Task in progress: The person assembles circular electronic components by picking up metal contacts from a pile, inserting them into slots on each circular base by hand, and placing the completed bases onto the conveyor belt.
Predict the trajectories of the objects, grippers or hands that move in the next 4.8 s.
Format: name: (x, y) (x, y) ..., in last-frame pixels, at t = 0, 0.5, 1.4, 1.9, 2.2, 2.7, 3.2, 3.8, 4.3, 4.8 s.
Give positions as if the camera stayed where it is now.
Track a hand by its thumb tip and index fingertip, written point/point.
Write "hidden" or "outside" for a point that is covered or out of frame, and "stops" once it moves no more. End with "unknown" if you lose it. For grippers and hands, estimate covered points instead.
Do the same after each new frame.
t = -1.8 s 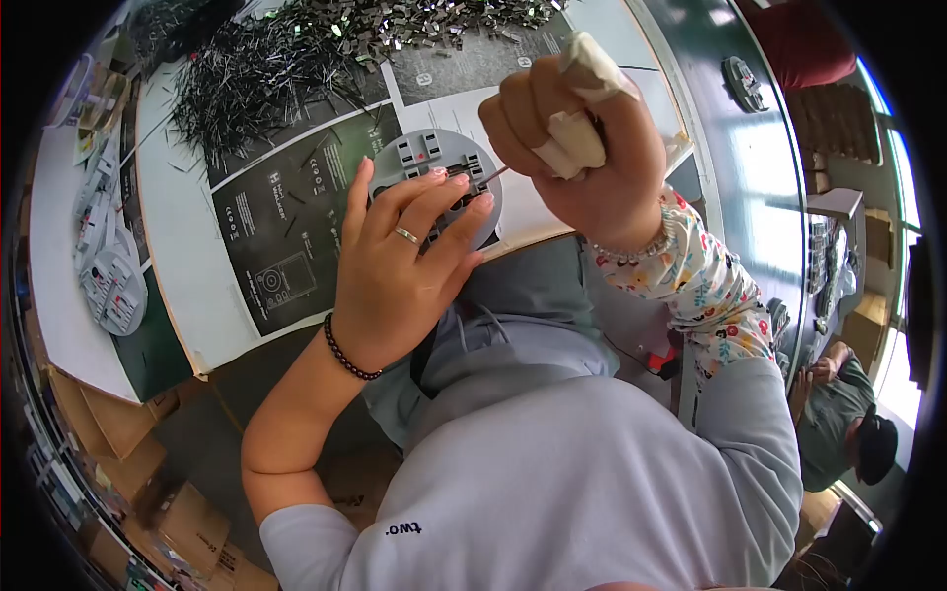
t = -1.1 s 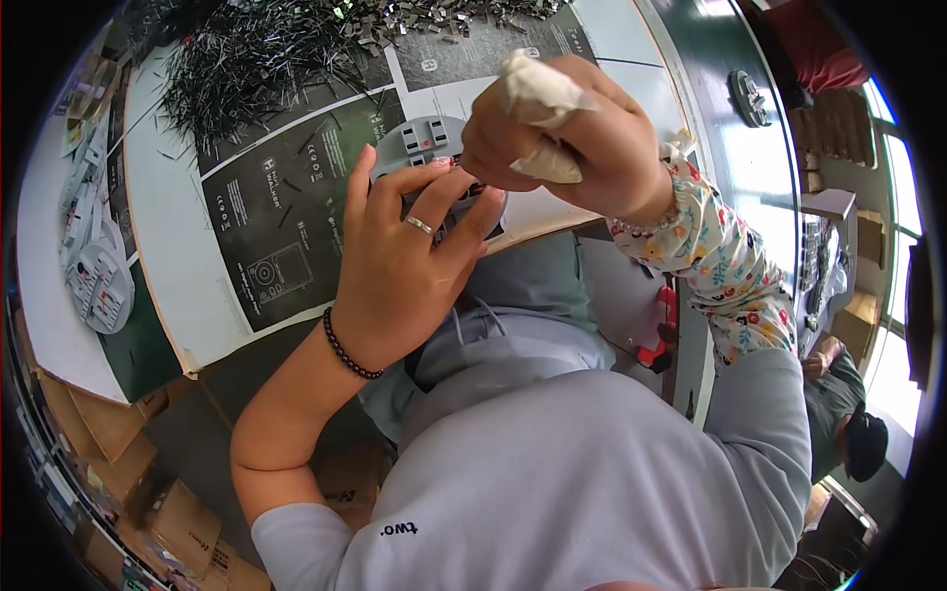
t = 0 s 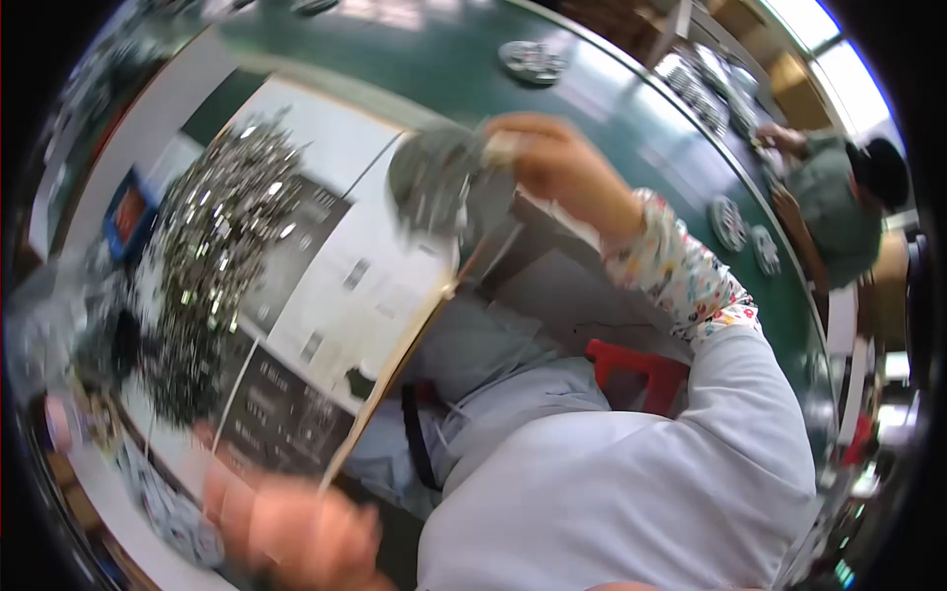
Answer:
round gray socket base: (447, 183) (669, 146) (669, 146) (669, 146) (669, 146) (669, 146) (669, 146) (669, 146) (669, 146) hidden
round gray socket base: (765, 250) (770, 180) (337, 354) (343, 344) (335, 346) (301, 370) stops
small screwdriver: hidden hidden hidden (315, 213) (313, 216) (314, 238) (315, 273) hidden hidden (368, 331)
left hand: (361, 447)/(285, 422) (344, 474)/(298, 459) outside unknown
right hand: (498, 165)/(476, 158) (744, 184)/(747, 194) (308, 350)/(276, 362) (304, 221)/(294, 214) (306, 227)/(290, 225) (306, 247)/(289, 245) (315, 294)/(283, 293) (400, 354)/(365, 361) (359, 336)/(326, 334) (357, 336)/(330, 332)

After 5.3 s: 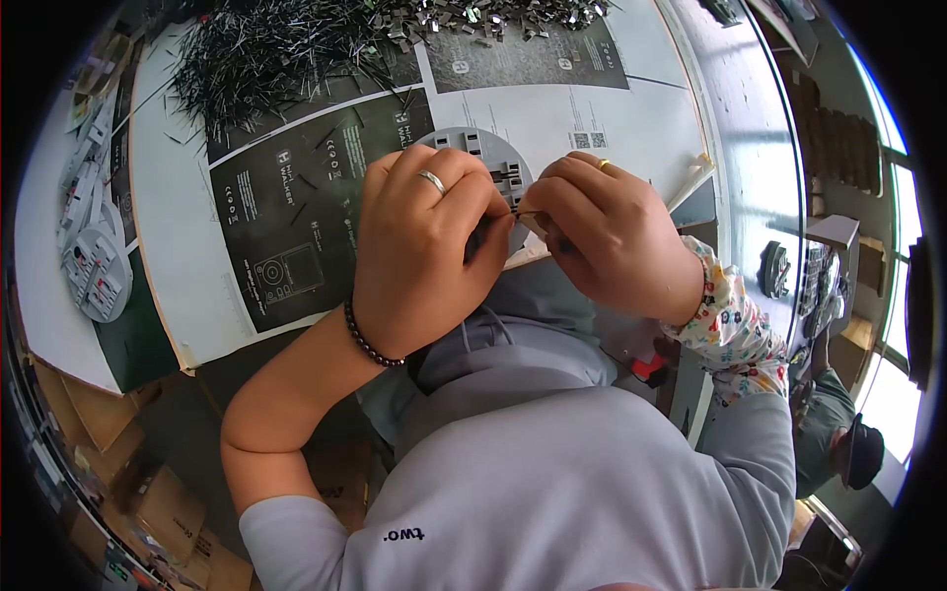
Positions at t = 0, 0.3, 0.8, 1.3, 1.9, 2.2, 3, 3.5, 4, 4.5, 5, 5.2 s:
small screwdriver: hidden hidden hidden hidden (620, 70) (610, 87) (612, 191) (602, 189) (611, 201) (574, 221) (595, 233) (599, 224)
left hand: (497, 220)/(490, 216) (493, 224)/(492, 215) (487, 227)/(487, 212) (482, 229)/(485, 212) (309, 132)/(299, 121) (375, 196)/(391, 180) (466, 214)/(472, 212) unknown
right hand: (550, 231)/(538, 207) (554, 234)/(526, 202) (564, 271)/(536, 223) (557, 262)/(529, 219) (613, 69)/(595, 53) (594, 78)/(580, 54) (603, 188)/(593, 163) (599, 192)/(593, 171) (599, 199)/(584, 168) (579, 208)/(565, 184) (598, 224)/(580, 206) (592, 218)/(577, 198)

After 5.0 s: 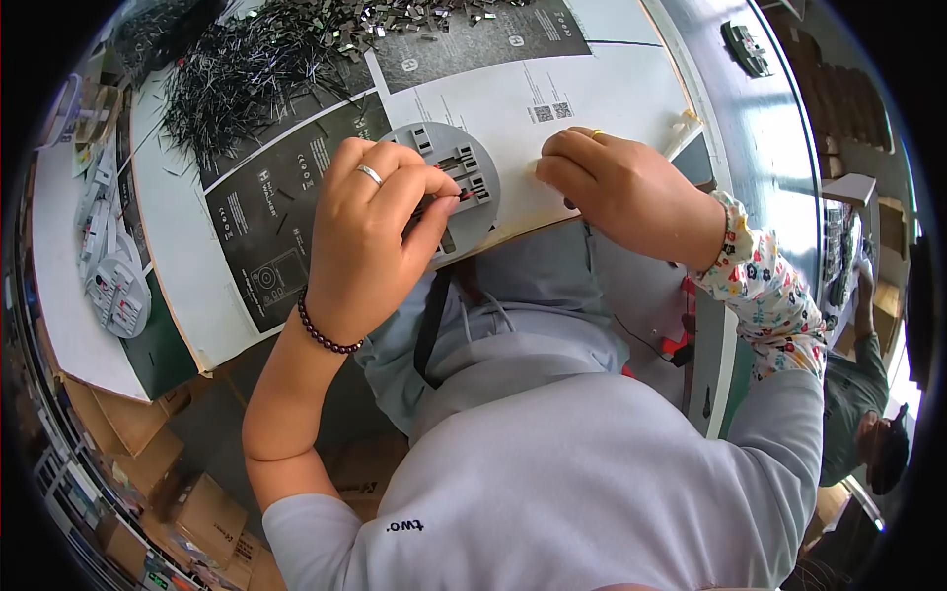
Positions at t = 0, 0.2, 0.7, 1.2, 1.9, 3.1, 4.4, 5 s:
round gray socket base: (436, 188) (436, 188) (436, 188) (436, 188) (432, 190) (426, 199) stops
small screwdriver: (570, 202) (571, 192) (542, 152) (514, 136) hidden hidden (468, 212) hidden
left hand: (441, 196)/(442, 192) (441, 196)/(442, 190) (441, 196)/(439, 190) (451, 190)/(445, 188) (453, 205)/(450, 191) (453, 259)/(454, 209) (458, 253)/(446, 189) (465, 254)/(450, 197)
right hand: (574, 193)/(547, 176) (565, 187)/(541, 168) (532, 172)/(500, 158) (508, 164)/(485, 169) (510, 193)/(492, 176) (590, 107)/(576, 156) (551, 146)/(554, 241) (461, 196)/(464, 241)

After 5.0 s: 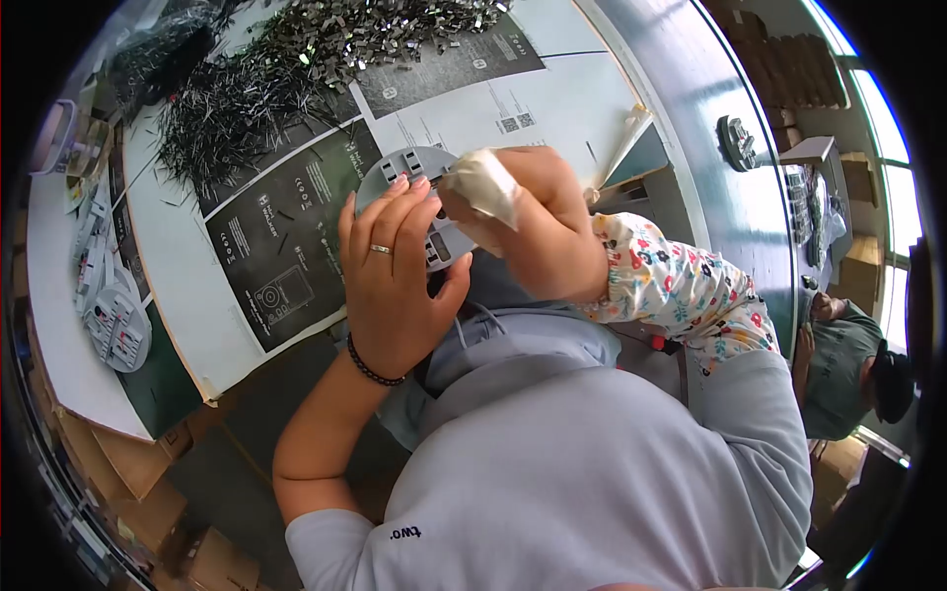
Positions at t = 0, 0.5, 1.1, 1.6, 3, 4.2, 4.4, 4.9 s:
round gray socket base: (419, 208) (735, 171) (793, 212) (793, 212) (793, 212) hidden hidden hidden
round gray socket base: hidden (861, 386) (771, 384) (781, 305) (181, 324) stops
left hand: (457, 256)/(441, 200) (717, 385)/(736, 318) (839, 414)/(828, 465) (819, 490)/(804, 525) (627, 182)/(657, 259) (391, 257)/(342, 176) (379, 167)/(332, 111) (403, 152)/(403, 142)
right hand: (461, 178)/(463, 225) (751, 191)/(736, 170) (767, 386)/(767, 394) (799, 299)/(801, 288) (785, 226)/(782, 238) (408, 70)/(386, 58) (398, 95)/(363, 65) (441, 120)/(429, 94)

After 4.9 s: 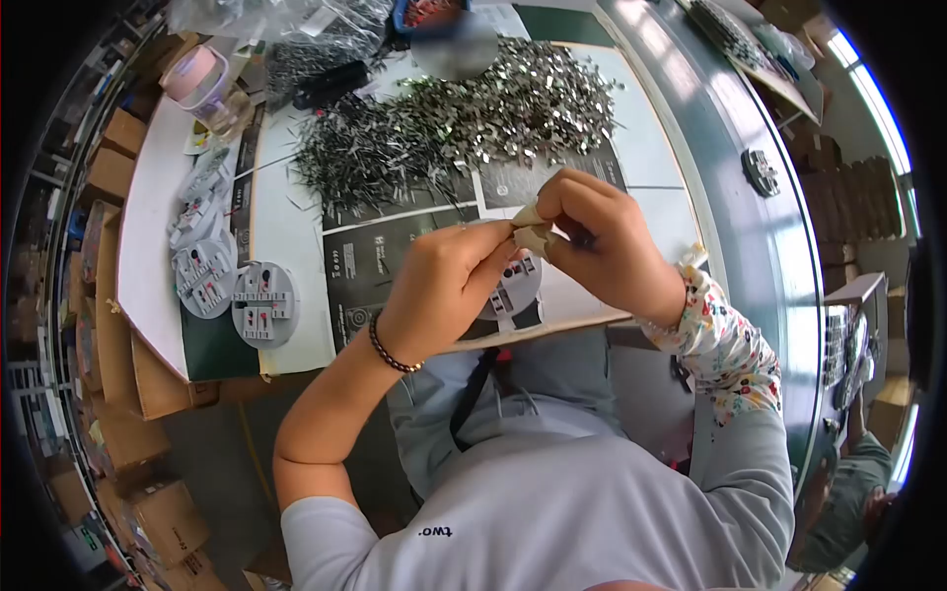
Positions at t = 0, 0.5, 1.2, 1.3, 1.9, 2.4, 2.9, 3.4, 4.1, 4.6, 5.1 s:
small screwdriver: (580, 238) (597, 277) (588, 288) (586, 290) (580, 298) hidden hidden hidden hidden (572, 173) (586, 263)
left hand: (508, 252)/(510, 243) (521, 276)/(523, 259) (524, 283)/(521, 278) (514, 284)/(510, 282) (512, 290)/(510, 282) (514, 293)/(511, 281) (508, 293)/(514, 279) (512, 294)/(514, 277) (420, 194)/(419, 190) (466, 216)/(465, 206) (497, 259)/(499, 251)
right hand: (541, 237)/(539, 218) (562, 270)/(563, 245) (569, 308)/(554, 293) (567, 305)/(554, 292) (560, 297)/(546, 277) (553, 296)/(538, 279) (569, 319)/(540, 283) (571, 321)/(543, 281) (582, 170)/(569, 157) (560, 172)/(552, 159) (591, 259)/(571, 240)

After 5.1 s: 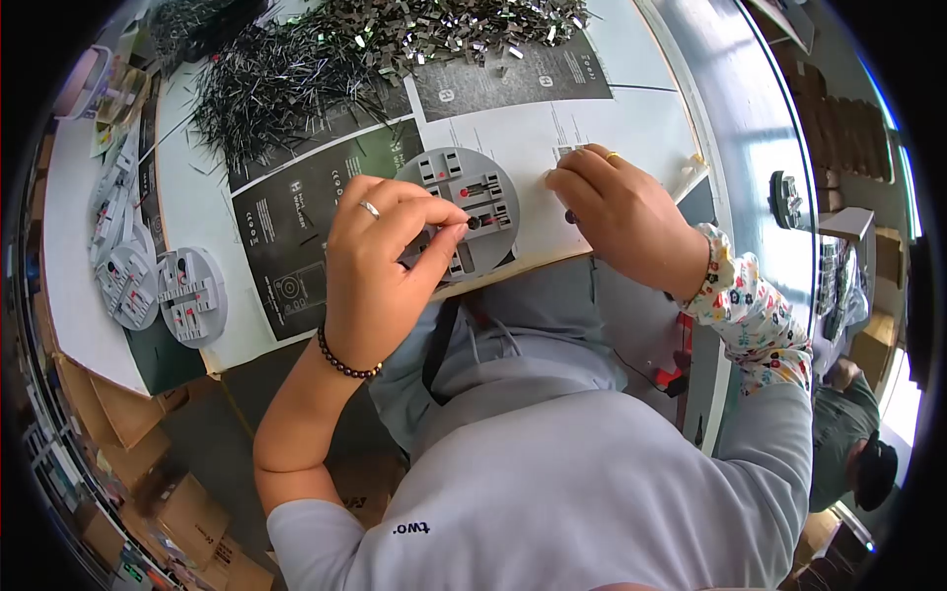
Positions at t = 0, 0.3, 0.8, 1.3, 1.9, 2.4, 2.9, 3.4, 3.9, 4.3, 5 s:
small screwdriver: (571, 216) (576, 194) (591, 171) (543, 153) (527, 173) hidden hidden hidden hidden (503, 254) (517, 265)
small metal contact clip: hidden hidden hidden (514, 188) (501, 205) (491, 239) hidden hidden hidden hidden hidden
left hand: (449, 221)/(451, 212) (451, 215)/(454, 206) (460, 201)/(466, 191) (486, 196)/(479, 193) (481, 208)/(477, 203) (471, 249)/(469, 238) (472, 247)/(465, 239) (473, 251)/(463, 244) (476, 251)/(469, 231) (472, 289)/(485, 244) (467, 291)/(485, 247)
right hand: (578, 209)/(553, 186) (578, 192)/(560, 171) (580, 178)/(563, 153) (535, 175)/(516, 184) (517, 182)/(511, 169) (519, 237)/(505, 220) (510, 251)/(495, 232) (535, 267)/(510, 232) (537, 269)/(513, 236) (574, 176)/(564, 230) (581, 229)/(574, 268)

